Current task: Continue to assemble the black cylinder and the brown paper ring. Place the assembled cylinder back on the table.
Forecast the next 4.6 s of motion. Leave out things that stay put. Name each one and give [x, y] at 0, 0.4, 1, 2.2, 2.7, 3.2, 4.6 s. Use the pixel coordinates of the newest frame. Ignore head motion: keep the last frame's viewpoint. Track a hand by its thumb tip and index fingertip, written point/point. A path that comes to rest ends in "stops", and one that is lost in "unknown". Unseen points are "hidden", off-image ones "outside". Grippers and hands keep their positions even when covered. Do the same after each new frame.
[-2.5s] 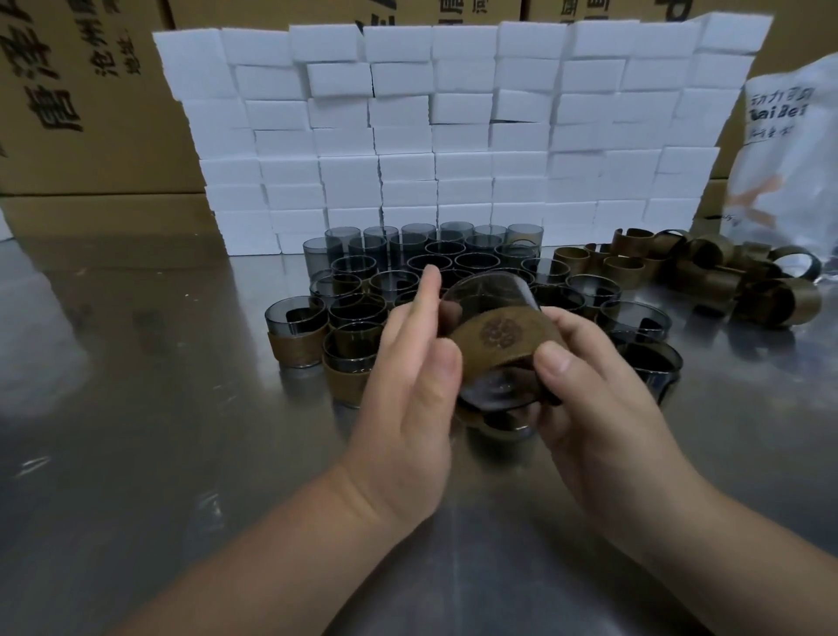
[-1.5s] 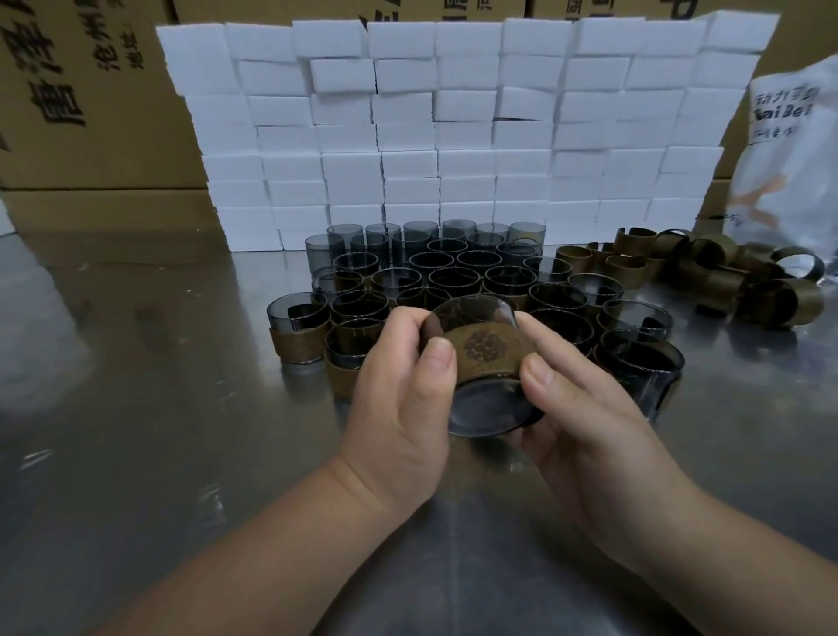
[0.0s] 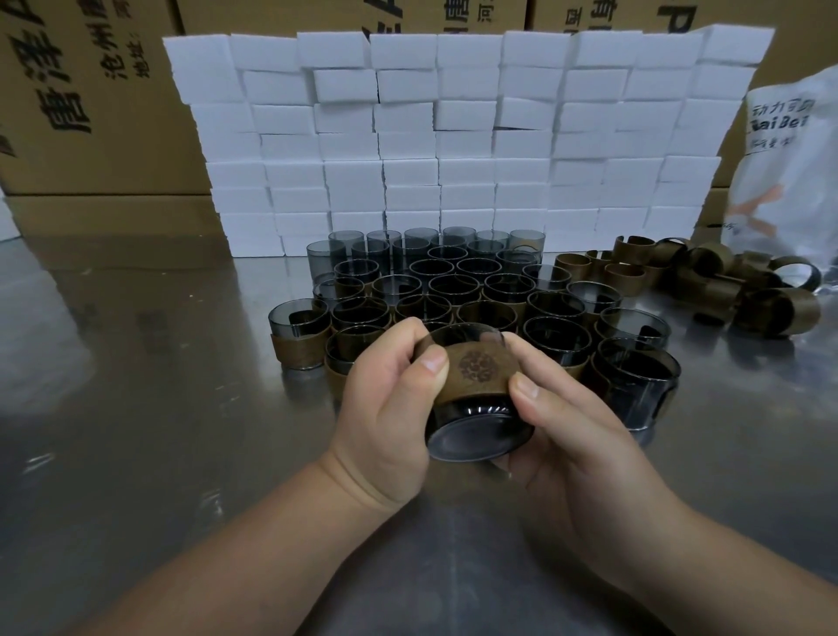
smoky black glass cylinder: [474, 391] [474, 392] [467, 371] [381, 224] [398, 260] hidden hidden
brown paper ring: [474, 371] [474, 371] [467, 350] [384, 234] [401, 265] hidden hidden
left hand: [447, 349]/[434, 380] [445, 349]/[433, 383] [422, 329]/[430, 360] [363, 213]/[372, 226] [389, 259]/[388, 272] [431, 273]/[427, 277] [420, 260]/[398, 247]
right hand: [506, 381]/[452, 342] [501, 384]/[450, 337] [511, 388]/[504, 302] [379, 499]/[362, 471] [379, 492]/[371, 491] [380, 476]/[352, 466] [672, 263]/[692, 201]

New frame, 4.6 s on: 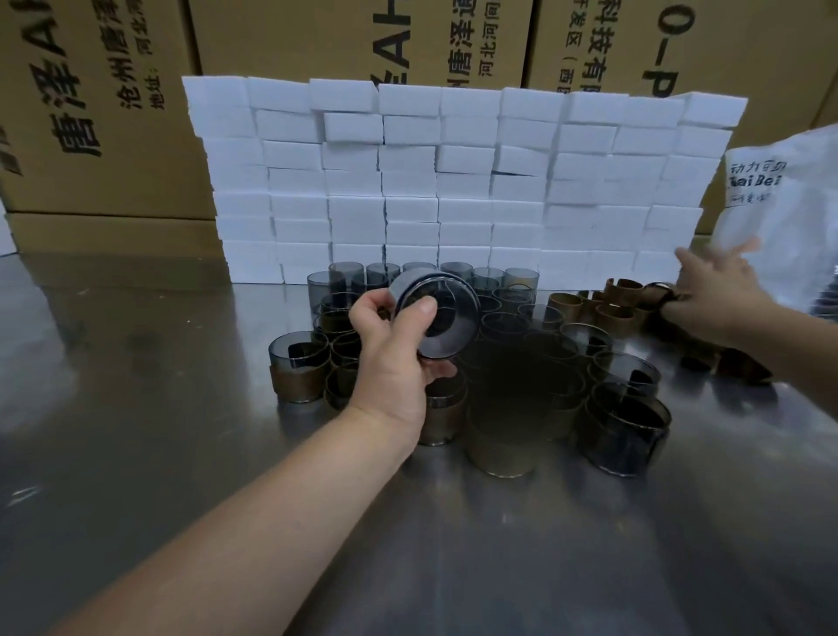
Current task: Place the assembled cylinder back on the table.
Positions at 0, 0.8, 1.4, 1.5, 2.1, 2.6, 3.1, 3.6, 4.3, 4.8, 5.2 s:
smoky black glass cylinder: [436, 309] [435, 296] [444, 345] [448, 347] [465, 355] [486, 350] [499, 356] [512, 347] [499, 359] [494, 370] [492, 370]
brown paper ring: hidden [677, 280] [549, 393] [543, 398] [512, 420] [517, 408] [519, 400] [528, 385] [497, 362] [495, 354] [493, 352]
left hand: [424, 304]/[403, 289] [435, 283]/[410, 273] [454, 340]/[418, 293] [450, 346]/[420, 299] [455, 376]/[439, 311] [473, 369]/[446, 300] [465, 353]/[448, 302] [512, 390]/[466, 323] [454, 353]/[456, 318] [452, 344]/[456, 325] [457, 341]/[452, 328]
right hand: [660, 309]/[678, 251] [664, 299]/[681, 247] [568, 357]/[570, 311] [575, 369]/[555, 321] [499, 391]/[512, 379] [524, 398]/[532, 319] [533, 395]/[517, 331] [530, 382]/[531, 354] [481, 414]/[517, 326] [497, 402]/[524, 329] [498, 402]/[518, 343]

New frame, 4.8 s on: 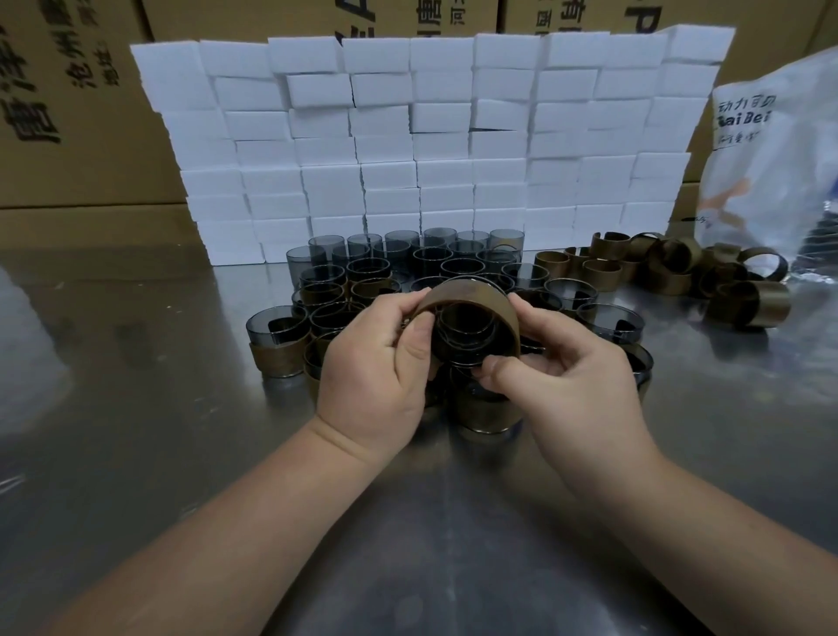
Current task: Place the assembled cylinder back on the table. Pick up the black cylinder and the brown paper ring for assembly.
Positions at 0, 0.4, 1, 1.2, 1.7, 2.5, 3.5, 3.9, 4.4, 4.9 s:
smoky black glass cylinder: [469, 325] [467, 326] [457, 326] [455, 326] [464, 331] [463, 328] [450, 350] [447, 354] [367, 251] [413, 212]
brown paper ring: [469, 309] [467, 307] [458, 306] [456, 296] [464, 288] [463, 332] [452, 346] [450, 350] [364, 236] [421, 221]
left hand: [421, 300]/[429, 284] [426, 297]/[425, 287] [410, 290]/[435, 286] [407, 286]/[442, 292] [411, 294]/[454, 298] [461, 327]/[451, 276] [441, 336]/[427, 345] [437, 331]/[417, 354] [302, 237]/[325, 269] [410, 202]/[421, 214]
right hand: [474, 358]/[498, 281] [475, 358]/[491, 296] [441, 371]/[519, 267] [464, 377]/[460, 302] [503, 318]/[460, 299] [491, 349]/[499, 276] [482, 360]/[457, 304] [479, 361]/[452, 306] [473, 370]/[464, 314] [346, 491]/[330, 465]

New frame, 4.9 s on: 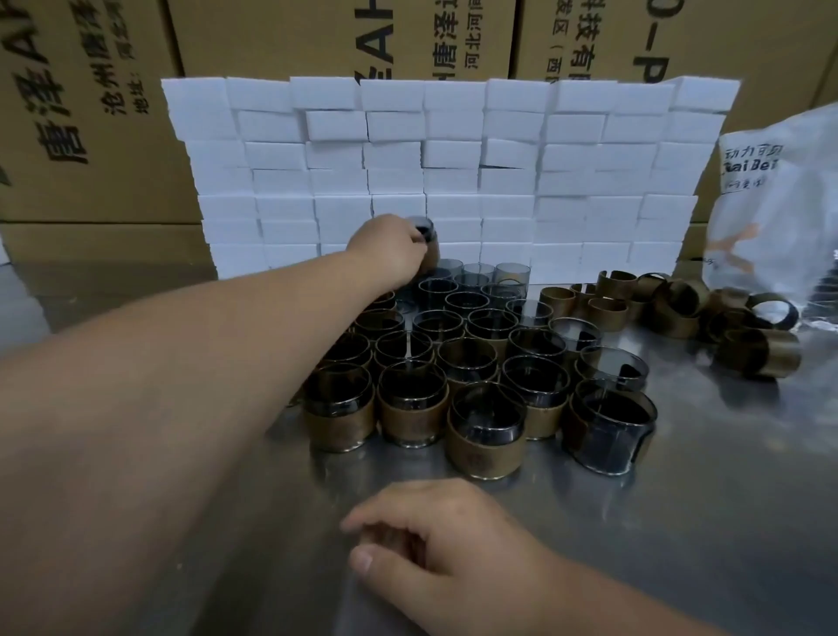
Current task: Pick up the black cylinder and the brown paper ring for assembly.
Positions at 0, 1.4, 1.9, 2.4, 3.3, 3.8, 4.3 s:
smoky black glass cylinder: [419, 247] [422, 273] hidden hidden hidden hidden hidden
smoky black glass cylinder: [437, 291] [437, 291] [442, 266] [448, 237] [410, 398] [430, 388] [441, 417]
brown paper ring: [769, 353] [769, 353] [769, 353] [769, 353] hidden hidden [747, 282]
left hand: [417, 237]/[427, 248] [420, 268]/[430, 265] unknown
right hand: [332, 541]/[318, 510] [329, 548]/[320, 532] unknown

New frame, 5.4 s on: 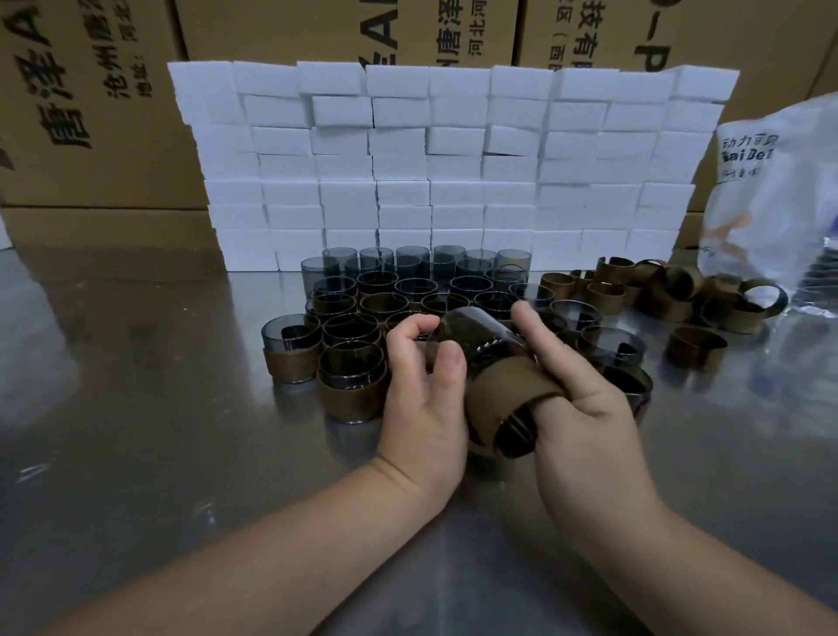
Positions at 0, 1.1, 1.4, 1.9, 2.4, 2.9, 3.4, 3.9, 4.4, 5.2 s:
smoky black glass cylinder: [479, 354] [494, 318] [499, 326] [512, 334] [513, 332] [512, 333] [510, 336] [511, 338] [510, 340] [510, 319]
brown paper ring: [513, 403] [483, 344] [482, 340] [509, 326] [505, 332] [509, 327] [508, 321] [509, 321] [508, 320] [512, 301]
left hand: [459, 348]/[450, 320] [462, 341]/[456, 268] [468, 363]/[481, 280] [480, 326]/[483, 271] [473, 333]/[468, 269] [472, 314]/[492, 284] [477, 309]/[489, 293] [470, 309]/[490, 284] [472, 308]/[485, 286] [459, 286]/[474, 281]
right hand: [523, 393]/[498, 317] [461, 410]/[526, 290] [501, 396]/[539, 298] [528, 346]/[561, 296] [486, 389]/[551, 283] [503, 381]/[539, 299] [511, 372]/[534, 301] [515, 367]/[531, 303] [518, 366]/[550, 303] [562, 353]/[531, 297]

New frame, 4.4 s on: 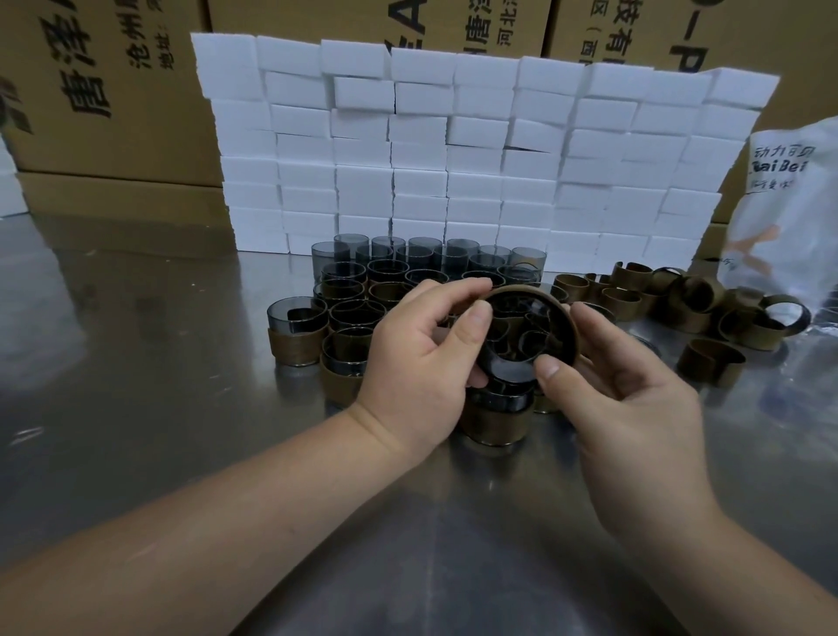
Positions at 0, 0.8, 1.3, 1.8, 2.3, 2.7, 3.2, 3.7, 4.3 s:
smoky black glass cylinder: [524, 336] [526, 314] [508, 321] [485, 296] [446, 335] [453, 345] [458, 350] [473, 361] [463, 372]
brown paper ring: [526, 312] [533, 293] [513, 301] [488, 268] [449, 307] [455, 314] [460, 318] [471, 337] [462, 377]
left hand: [486, 299]/[502, 277] [476, 274]/[489, 273] [447, 291]/[511, 315] [419, 274]/[473, 290] [390, 301]/[446, 327] [402, 318]/[440, 346] [412, 321]/[436, 348] [427, 363]/[463, 326] [446, 367]/[457, 334]
right hand: [529, 364]/[569, 301] [584, 351]/[547, 293] [542, 345]/[516, 307] [554, 288]/[462, 288] [514, 327]/[441, 310] [500, 335]/[438, 337] [498, 339]/[454, 341] [519, 324]/[467, 303] [477, 355]/[463, 320]

